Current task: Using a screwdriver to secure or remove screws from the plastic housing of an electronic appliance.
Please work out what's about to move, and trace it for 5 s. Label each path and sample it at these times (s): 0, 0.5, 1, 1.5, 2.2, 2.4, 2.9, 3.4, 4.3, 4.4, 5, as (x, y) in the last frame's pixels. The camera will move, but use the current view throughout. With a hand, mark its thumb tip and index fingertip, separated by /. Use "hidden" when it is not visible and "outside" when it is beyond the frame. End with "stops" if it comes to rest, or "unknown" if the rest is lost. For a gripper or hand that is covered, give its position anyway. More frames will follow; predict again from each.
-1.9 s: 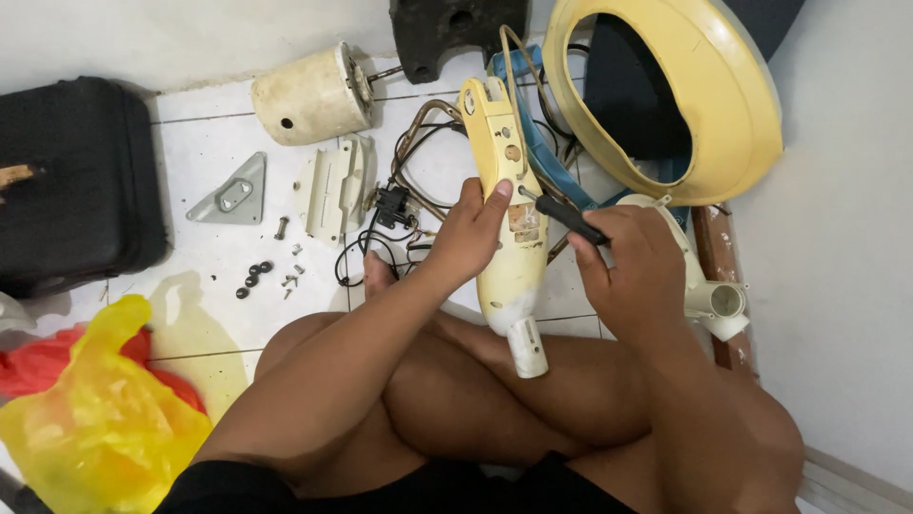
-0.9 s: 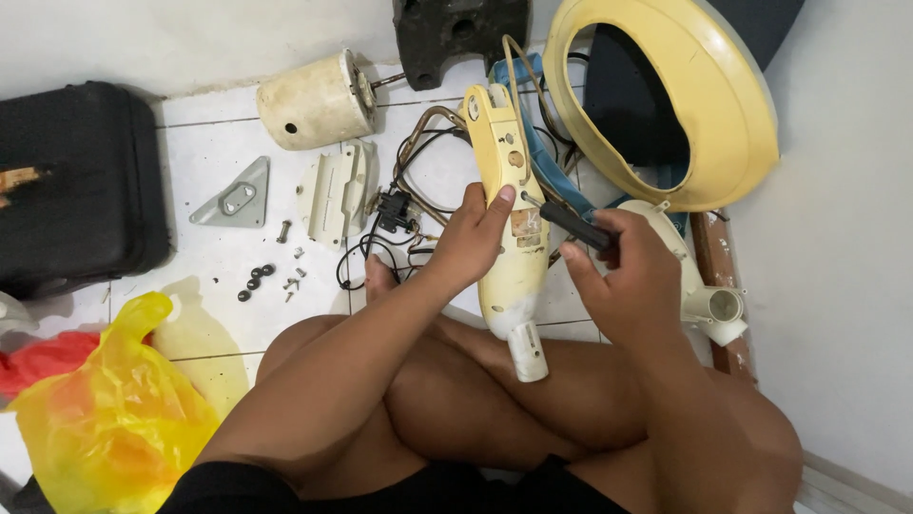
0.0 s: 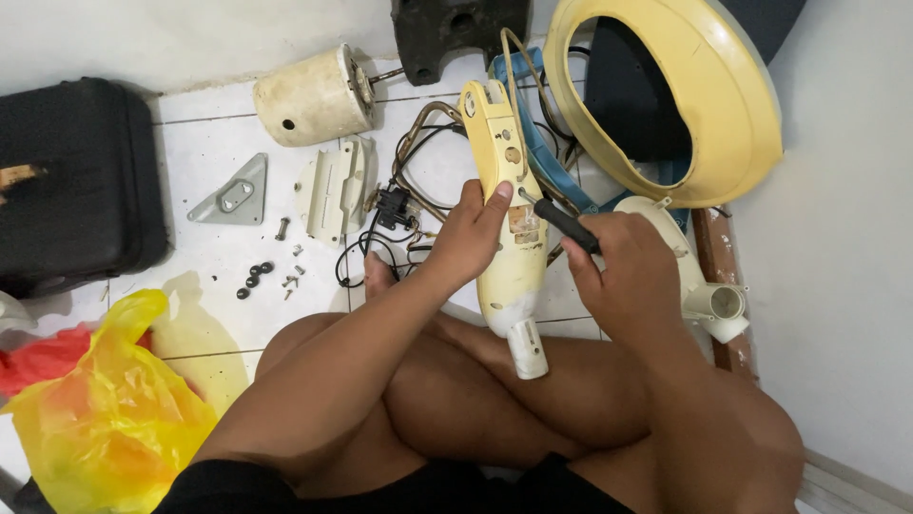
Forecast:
right hand: (566, 237)/(582, 228) (576, 234)/(594, 242) (556, 249)/(593, 218) (572, 237)/(581, 215) (568, 231)/(595, 226) (565, 227)/(590, 240) (571, 234)/(591, 233) (568, 234)/(594, 234) (569, 236)/(584, 218) (565, 235)/(595, 222) (577, 224)/(594, 239)

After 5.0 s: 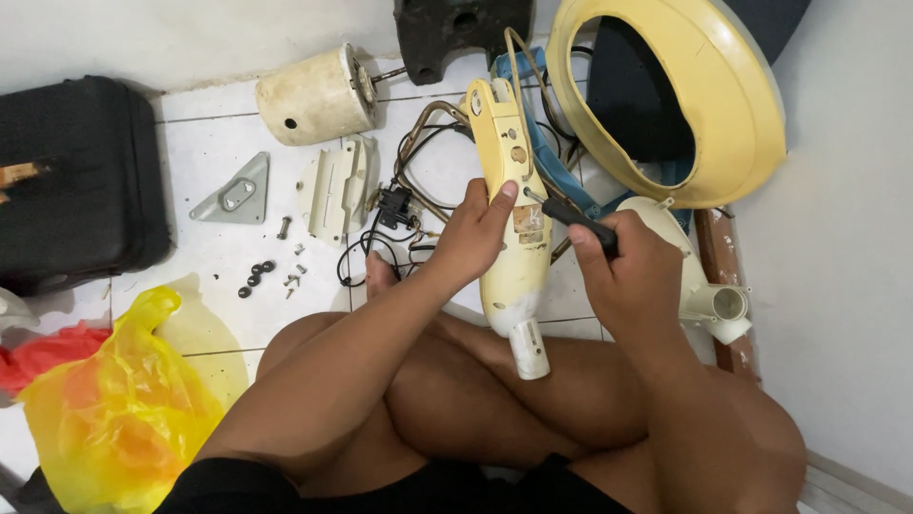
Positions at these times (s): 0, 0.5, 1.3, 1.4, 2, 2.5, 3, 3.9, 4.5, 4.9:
cream-yellow plastic fan neck housing: (515, 228) (514, 229) (515, 231) (516, 231) (519, 229) (528, 229) (538, 229) (536, 230) (531, 237) (526, 237)
black-handled screwdriver: (571, 217) (569, 217) (571, 218) (570, 218) (559, 233) (540, 226) (542, 224) hidden hidden hidden
left hand: (512, 182)/(504, 203) (508, 181)/(502, 202) (511, 184)/(503, 205) (510, 183)/(504, 205) (505, 177)/(514, 191) (514, 213)/(506, 135) (560, 255)/(541, 232) (566, 264)/(593, 231) (557, 264)/(579, 237) (537, 244)/(553, 234)
right hand: (581, 225)/(598, 240) (574, 235)/(598, 229) (575, 231)/(595, 228) (576, 231)/(590, 223) (524, 265)/(577, 194) (509, 259)/(548, 212) (523, 250)/(558, 212) (521, 256)/(554, 213) (501, 262)/(561, 204) (504, 259)/(547, 215)

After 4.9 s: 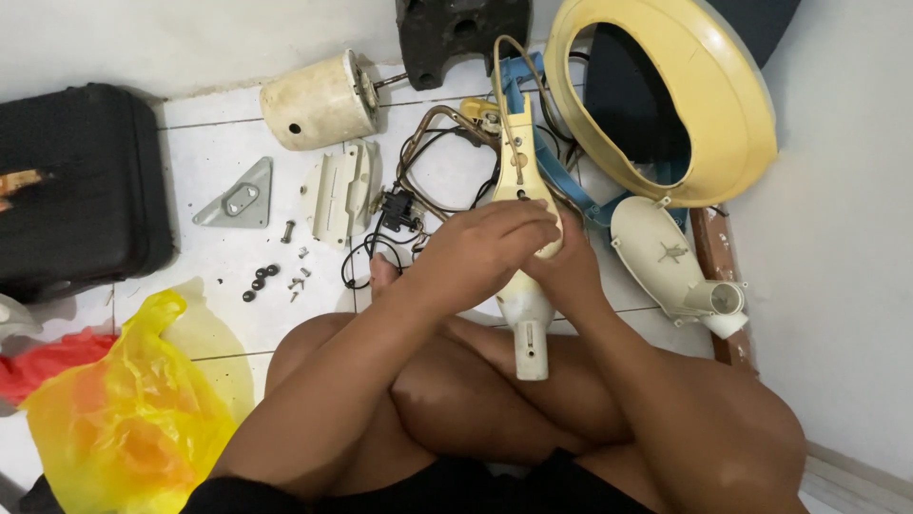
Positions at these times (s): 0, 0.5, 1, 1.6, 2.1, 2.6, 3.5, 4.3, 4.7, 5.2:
black-handled screwdriver: hidden hidden (531, 231) (532, 237) hidden hidden (518, 232) (468, 204) (463, 198) (500, 214)
left hand: (539, 238)/(555, 228) (539, 241)/(576, 219) (554, 227)/(531, 222) (561, 223)/(538, 219) (527, 237)/(557, 219) (523, 240)/(568, 213) (556, 221)/(516, 212) (513, 190)/(483, 196) (478, 170)/(468, 184) (518, 213)/(512, 205)
right hand: (504, 255)/(546, 210) (522, 249)/(553, 216) (512, 252)/(548, 214) (502, 256)/(537, 220) (505, 252)/(546, 216) (512, 252)/(549, 217) (499, 266)/(526, 244) (503, 253)/(538, 212) stops

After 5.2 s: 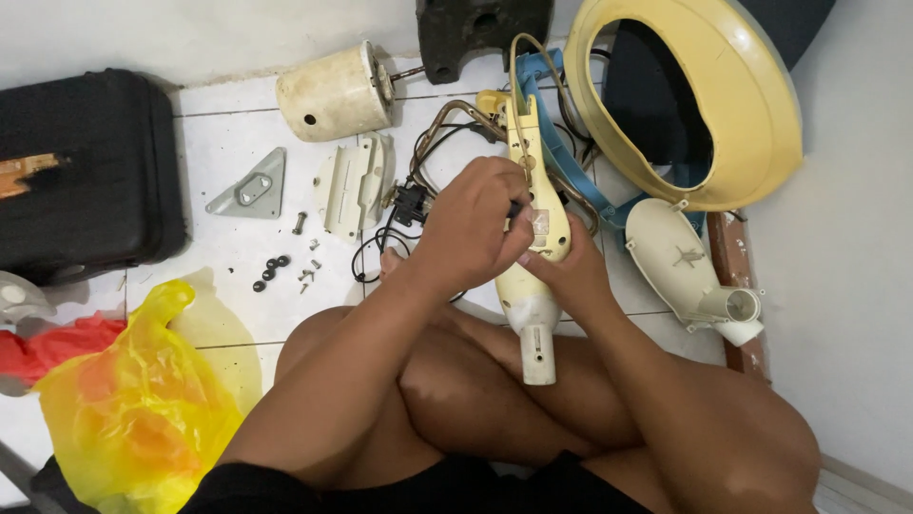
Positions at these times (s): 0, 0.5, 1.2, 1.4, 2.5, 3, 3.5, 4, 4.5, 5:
cream-yellow plastic fan neck housing: (532, 236) (533, 233) (533, 230) (529, 230) (520, 223) (522, 220) (522, 229) (525, 235) (519, 222) (502, 220)
black-handled screwdriver: (512, 210) (538, 232) (512, 205) (508, 196) (556, 267) (552, 262) (554, 230) (600, 230) (578, 230) (589, 225)
left hand: (530, 210)/(524, 201) (556, 237)/(554, 208) (532, 209)/(534, 189) (527, 202)/(526, 182) (544, 286)/(564, 252) (560, 270)/(566, 247) (571, 240)/(569, 231) (513, 169)/(500, 152) (507, 152)/(499, 171) (478, 144)/(485, 154)
right hand: (513, 250)/(548, 212) (518, 242)/(548, 213) (516, 237)/(558, 201) (511, 243)/(559, 193) (525, 249)/(558, 193) (526, 246)/(556, 198) (524, 279)/(515, 273) (563, 239)/(582, 216) (538, 251)/(544, 215) (562, 225)/(549, 209)

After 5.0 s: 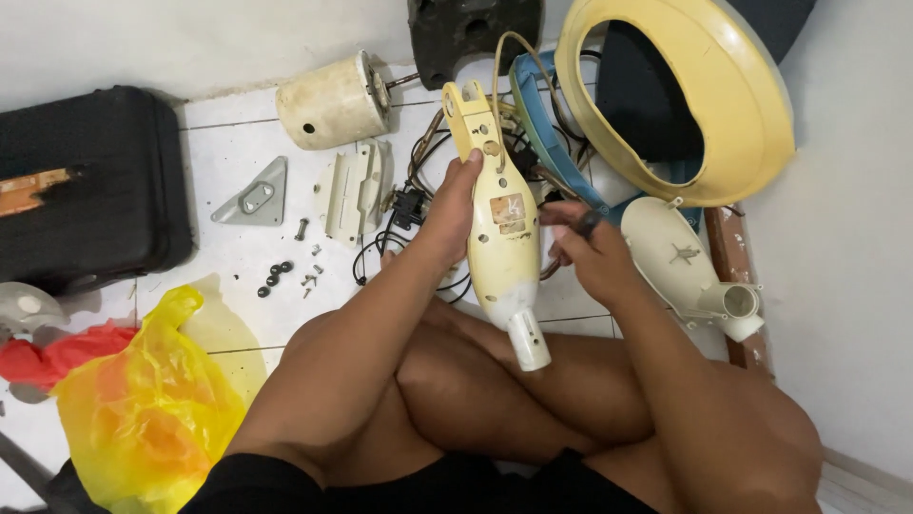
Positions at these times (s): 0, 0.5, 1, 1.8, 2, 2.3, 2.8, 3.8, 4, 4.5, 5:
black-handled screwdriver: (586, 226) (628, 249) (553, 268) (543, 268) (549, 257) (548, 255) (547, 262) (572, 251) (630, 231) (591, 235) (579, 245)
right hand: (559, 226)/(546, 211) (601, 240)/(589, 222) (540, 266)/(536, 253) (540, 279)/(543, 261) (553, 267)/(575, 238) (560, 260)/(564, 245) (536, 281)/(568, 242) (589, 251)/(607, 233) (654, 232)/(680, 209) (602, 232)/(617, 228) (585, 252)/(602, 251)

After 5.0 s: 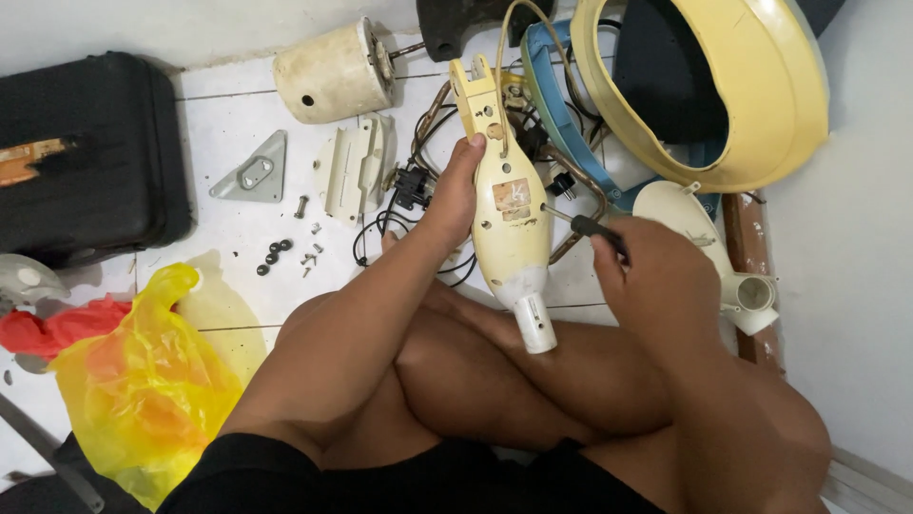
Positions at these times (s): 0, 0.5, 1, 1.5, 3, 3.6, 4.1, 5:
black-handled screwdriver: (589, 228) (591, 224) (594, 229) (580, 232) (558, 207) (546, 190) (549, 205) (569, 203)
left hand: (475, 136)/(492, 144) (473, 135)/(490, 143) (476, 134)/(491, 144) (474, 136)/(491, 141) (477, 136)/(495, 139) (486, 130)/(495, 132) (490, 130)/(508, 130) (494, 135)/(511, 144)
right hand: (595, 236)/(613, 234) (596, 237)/(596, 221) (590, 230)/(599, 210) (591, 255)/(589, 239) (554, 214)/(563, 198) (558, 205)/(560, 189) (543, 209)/(560, 190) (560, 202)/(592, 219)

